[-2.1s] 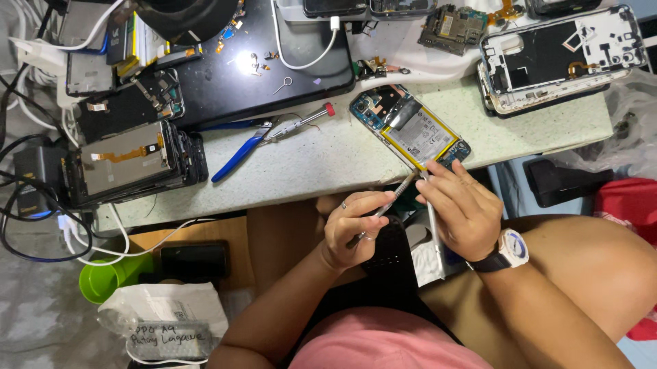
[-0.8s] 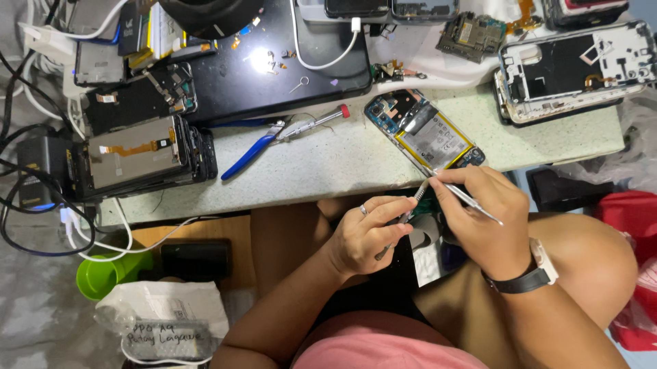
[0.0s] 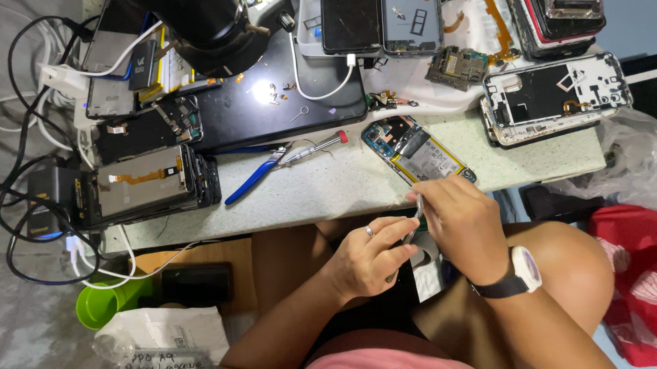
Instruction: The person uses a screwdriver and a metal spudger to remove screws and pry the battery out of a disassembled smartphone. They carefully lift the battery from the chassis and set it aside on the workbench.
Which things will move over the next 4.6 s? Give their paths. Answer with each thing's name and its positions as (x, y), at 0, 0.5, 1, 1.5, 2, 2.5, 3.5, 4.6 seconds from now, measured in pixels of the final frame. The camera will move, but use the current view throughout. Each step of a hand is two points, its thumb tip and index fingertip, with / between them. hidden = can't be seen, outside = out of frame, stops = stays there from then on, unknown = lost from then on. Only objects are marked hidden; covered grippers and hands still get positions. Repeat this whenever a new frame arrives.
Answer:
opened smartphone with yellow-edged battery: (418, 157) (418, 157) (418, 157) (418, 157) (418, 157) (411, 165) (407, 157) (396, 165)
dark metal pen-like tool: (407, 242) (365, 226) (325, 211) (296, 179) (308, 188) stops
silver metal spudger: (419, 208) (401, 230) (401, 231) (398, 231) (405, 219) (404, 213) (411, 211) hidden
left hand: (405, 251)/(409, 245) (412, 259)/(406, 255) (318, 248)/(315, 245) (292, 200)/(302, 180) (402, 257)/(393, 231) (394, 252)/(397, 241) (453, 194)/(399, 222) (395, 212)/(389, 208)
right hand: (421, 199)/(418, 195) (415, 217)/(408, 201) (408, 209)/(407, 198) (402, 212)/(404, 201) (413, 213)/(406, 200) (423, 213)/(413, 194) (422, 199)/(419, 178) (413, 208)/(416, 163)

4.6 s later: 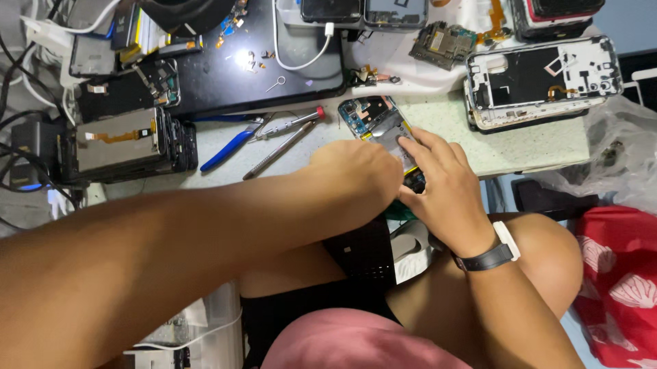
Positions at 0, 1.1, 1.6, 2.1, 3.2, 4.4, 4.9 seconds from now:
opened smartphone with yellow-edged battery: (386, 141) (387, 140) (388, 130) (393, 141) (390, 140) (396, 117) (392, 142)
silver metal spudger: hidden hidden hidden (362, 182) hidden hidden (357, 166)
left hand: (379, 188)/(374, 184) (370, 192)/(367, 189) (386, 189)/(385, 183) (360, 201)/(368, 183) (355, 179)/(351, 177) (388, 184)/(394, 169) (351, 189)/(361, 172)
right hand: (398, 186)/(404, 139) (399, 181)/(400, 148) (406, 182)/(401, 146) (396, 186)/(400, 148) (396, 180)/(400, 150) (408, 183)/(406, 146) (395, 183)/(398, 152)

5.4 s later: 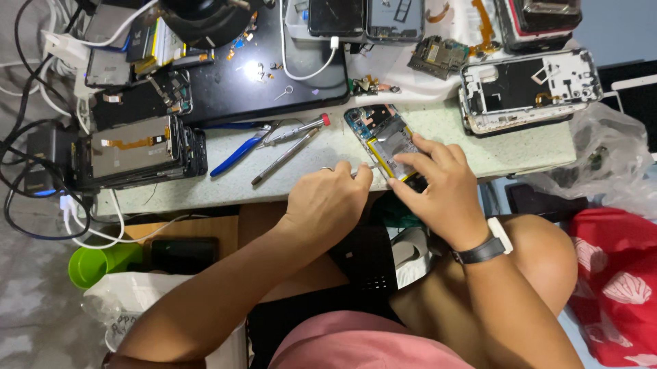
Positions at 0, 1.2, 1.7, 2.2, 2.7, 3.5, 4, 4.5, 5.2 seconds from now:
silver metal spudger: (354, 173) (363, 183) (361, 187) (355, 196) (363, 183) (361, 190) (361, 194) (359, 192) (356, 190)
left hand: (353, 191)/(357, 174) (362, 197)/(365, 184) (362, 202)/(368, 182) (355, 208)/(366, 184) (361, 202)/(360, 194) (371, 199)/(369, 193) (357, 211)/(374, 184) (358, 211)/(370, 186) (371, 190)/(367, 186)

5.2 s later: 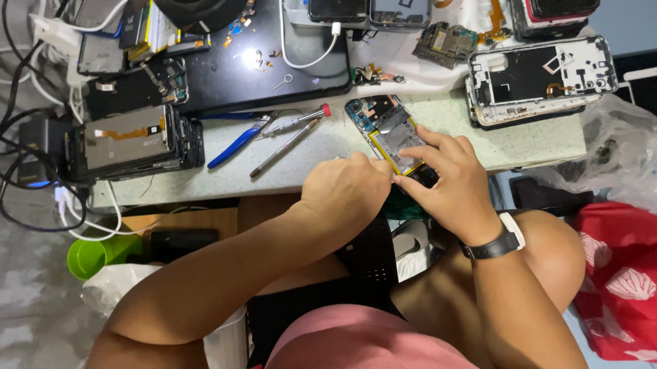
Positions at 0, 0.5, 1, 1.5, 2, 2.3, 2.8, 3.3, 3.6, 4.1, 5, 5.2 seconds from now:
opened smartphone with yellow-edged battery: (392, 139) (393, 137) (388, 145) (384, 149) (380, 148) (381, 150) (382, 148) (383, 148) (383, 148) (382, 148) (387, 156) (359, 124)
silver metal spudger: (359, 181) (357, 180) (378, 180) (379, 183) (383, 187) (383, 191) (380, 184) hidden hidden hidden hidden hidden
left hand: (376, 182)/(371, 178) (359, 193)/(372, 166) (358, 217)/(369, 178) (364, 214)/(369, 195) (364, 219)/(375, 189) (366, 222)/(379, 190) (361, 210)/(363, 200) (344, 186)/(342, 185) (346, 185)/(342, 189) (344, 167)/(343, 169) (363, 180)/(363, 168) (367, 182)/(373, 171)
right hand: (400, 180)/(404, 151) (399, 180)/(404, 151) (398, 188)/(403, 159) (393, 189)/(399, 160) (395, 187)/(398, 159) (397, 187)/(399, 160) (397, 185)/(400, 160) (398, 184)/(401, 159) (397, 184)/(399, 159) (390, 183)/(391, 157) (380, 180)/(380, 147) (382, 177)/(376, 137)

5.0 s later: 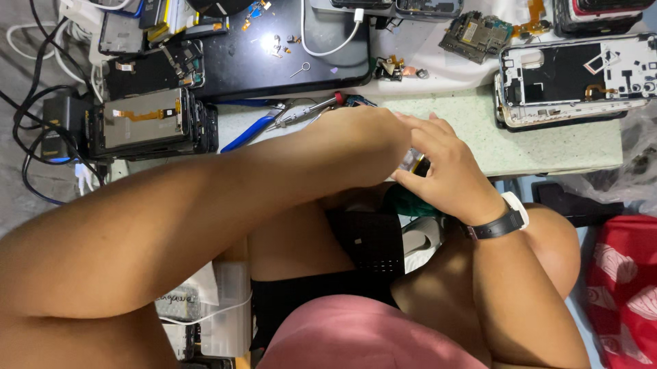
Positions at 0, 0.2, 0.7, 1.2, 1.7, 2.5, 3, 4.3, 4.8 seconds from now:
opened smartphone with yellow-edged battery: (403, 150) (376, 114) (393, 142) (392, 136) (383, 136) stops
silver metal spudger: hidden hidden hidden hidden (364, 161) (358, 170) (368, 162) (369, 175) (371, 175)
left hand: (376, 174)/(378, 161) (381, 175)/(388, 164) (368, 170)/(367, 165) (370, 174)/(367, 167) (352, 191)/(355, 169) (337, 193)/(341, 187) (352, 184)/(347, 185) (360, 193)/(364, 186) (358, 200)/(357, 199)
right hand: (394, 174)/(397, 139) (396, 171)/(394, 129) (394, 172)/(400, 148) stops

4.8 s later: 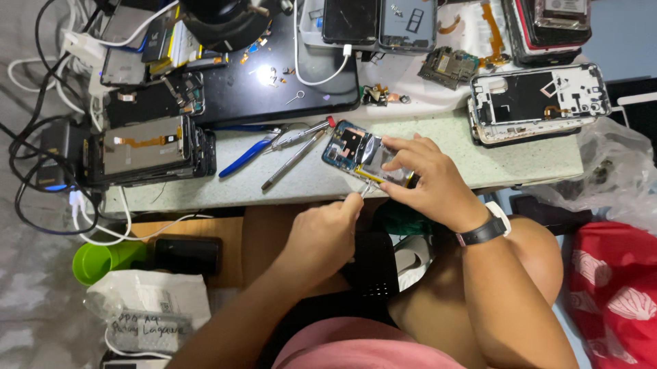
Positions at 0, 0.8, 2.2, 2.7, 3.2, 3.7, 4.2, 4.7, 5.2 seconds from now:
silver metal spudger: (363, 192) (373, 207) (373, 193) (373, 199) (373, 199) (357, 195) (354, 180) (356, 188) (366, 187)
left hand: (353, 215)/(352, 214) (371, 225)/(370, 223) (370, 210)/(361, 210) (372, 215)/(366, 215) (373, 219)/(369, 219) (354, 213)/(348, 216) (347, 191)/(344, 192) (352, 196)/(351, 193) (358, 204)/(354, 204)
right hand: (386, 186)/(390, 170) (394, 195)/(397, 177) (394, 193)/(395, 177) (396, 193)/(396, 175) (394, 192)/(395, 173) (392, 189)/(390, 170) (392, 189)/(390, 171) (392, 191)/(390, 172) (390, 188)/(360, 153)

